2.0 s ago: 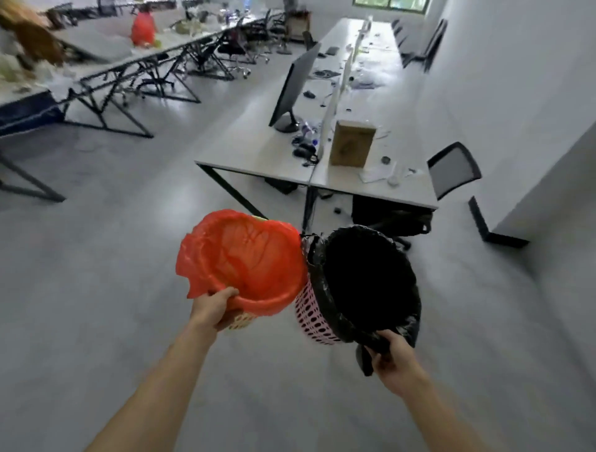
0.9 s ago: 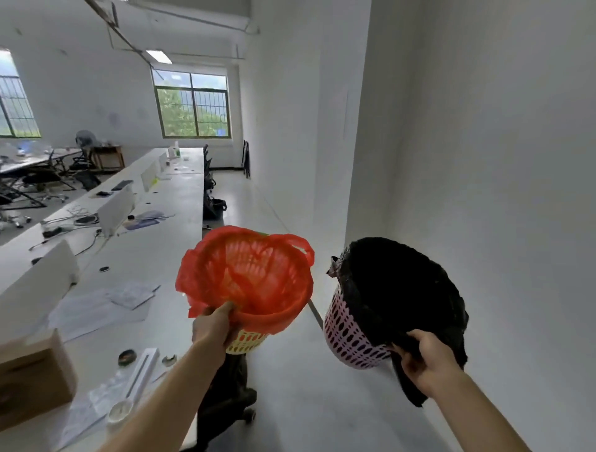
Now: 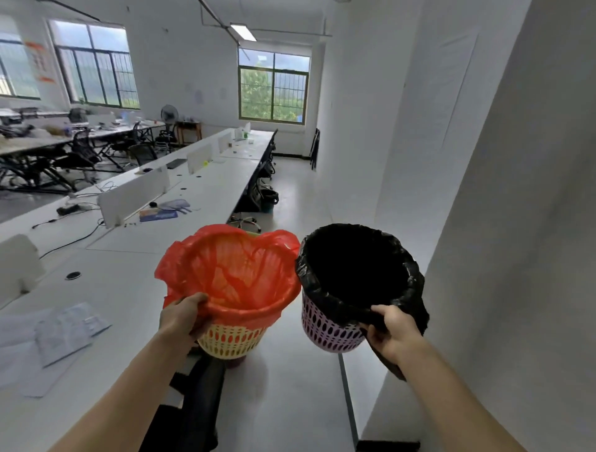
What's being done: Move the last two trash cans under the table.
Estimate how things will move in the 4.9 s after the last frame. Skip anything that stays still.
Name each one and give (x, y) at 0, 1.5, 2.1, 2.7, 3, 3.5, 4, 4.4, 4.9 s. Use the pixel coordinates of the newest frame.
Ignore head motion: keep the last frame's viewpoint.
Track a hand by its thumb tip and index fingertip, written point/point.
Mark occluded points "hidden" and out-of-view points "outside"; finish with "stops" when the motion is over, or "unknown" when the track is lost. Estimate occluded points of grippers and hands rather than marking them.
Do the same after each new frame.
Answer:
yellow trash can with red bag: (231, 285) (281, 173) (298, 165) (299, 160) (299, 153) (300, 149) (293, 147) (292, 142) (293, 141)
pink trash can with black bag: (359, 284) (319, 155) (330, 149) (324, 143) (321, 137) (319, 135) (309, 132) stops
left hand: (208, 297)/(200, 300) (274, 174)/(271, 176) (292, 164)/(288, 166) (293, 160)/(292, 161) (294, 153)/(293, 154) (295, 147)/(294, 148) (289, 145)/(287, 146) (289, 140)/(287, 141) (289, 139)/(288, 140)
right hand: (369, 314)/(365, 314) (327, 181)/(327, 182) (336, 172)/(336, 173) (330, 162)/(330, 164) (328, 156)/(328, 156) (323, 151)/(323, 152) (313, 146)/(313, 146) (311, 144)/(311, 145) (308, 141)/(309, 142)

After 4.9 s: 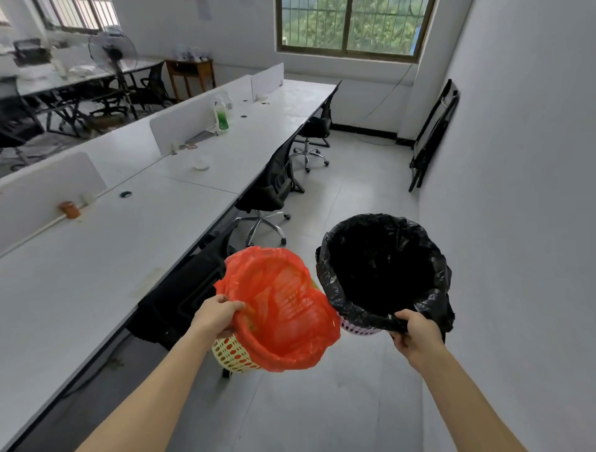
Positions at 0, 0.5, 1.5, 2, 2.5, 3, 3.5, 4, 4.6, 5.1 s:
yellow trash can with red bag: (275, 310) (285, 248) (289, 231) (294, 265) (286, 281) (290, 277) (313, 199) (348, 157) (366, 127) (369, 111)
pink trash can with black bag: (384, 273) (355, 200) (303, 187) (295, 228) (277, 247) (271, 246) (271, 246) (271, 246) hidden hidden
left hand: (245, 301)/(239, 301) (268, 241)/(263, 244) (279, 236)/(279, 238) (285, 269)/(283, 274) (276, 287)/(275, 291) (279, 281)/(278, 284) (302, 201)/(300, 206) (335, 160)/(333, 163) (351, 131)/(350, 132) (358, 116)/(354, 122)
right hand: (396, 318)/(396, 319) (369, 228)/(370, 229) (321, 198)/(323, 197) (312, 239)/(312, 236) (292, 257)/(294, 259) (293, 253)/(295, 256) (328, 194)/(332, 197) (368, 159)/(373, 160) (380, 133)/(382, 137) (384, 115)/(383, 117)

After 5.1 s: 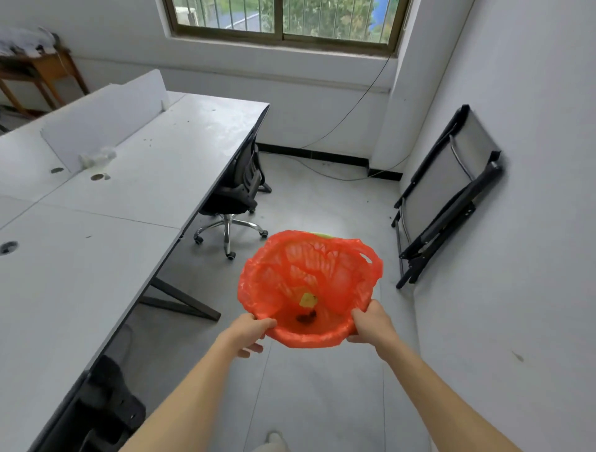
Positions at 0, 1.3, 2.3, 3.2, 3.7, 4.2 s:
yellow trash can with red bag: (309, 289) (322, 136) (298, 128) (281, 164) (280, 173) (281, 167)
left hand: (275, 318)/(267, 324) (305, 138)/(303, 143) (274, 105)/(264, 102) (261, 123)/(256, 112) stops
right hand: (356, 310)/(354, 310) (339, 139)/(343, 145) (313, 121)/(314, 125) (291, 166)/(291, 167) (291, 169)/(295, 172) (290, 169)/(290, 173)

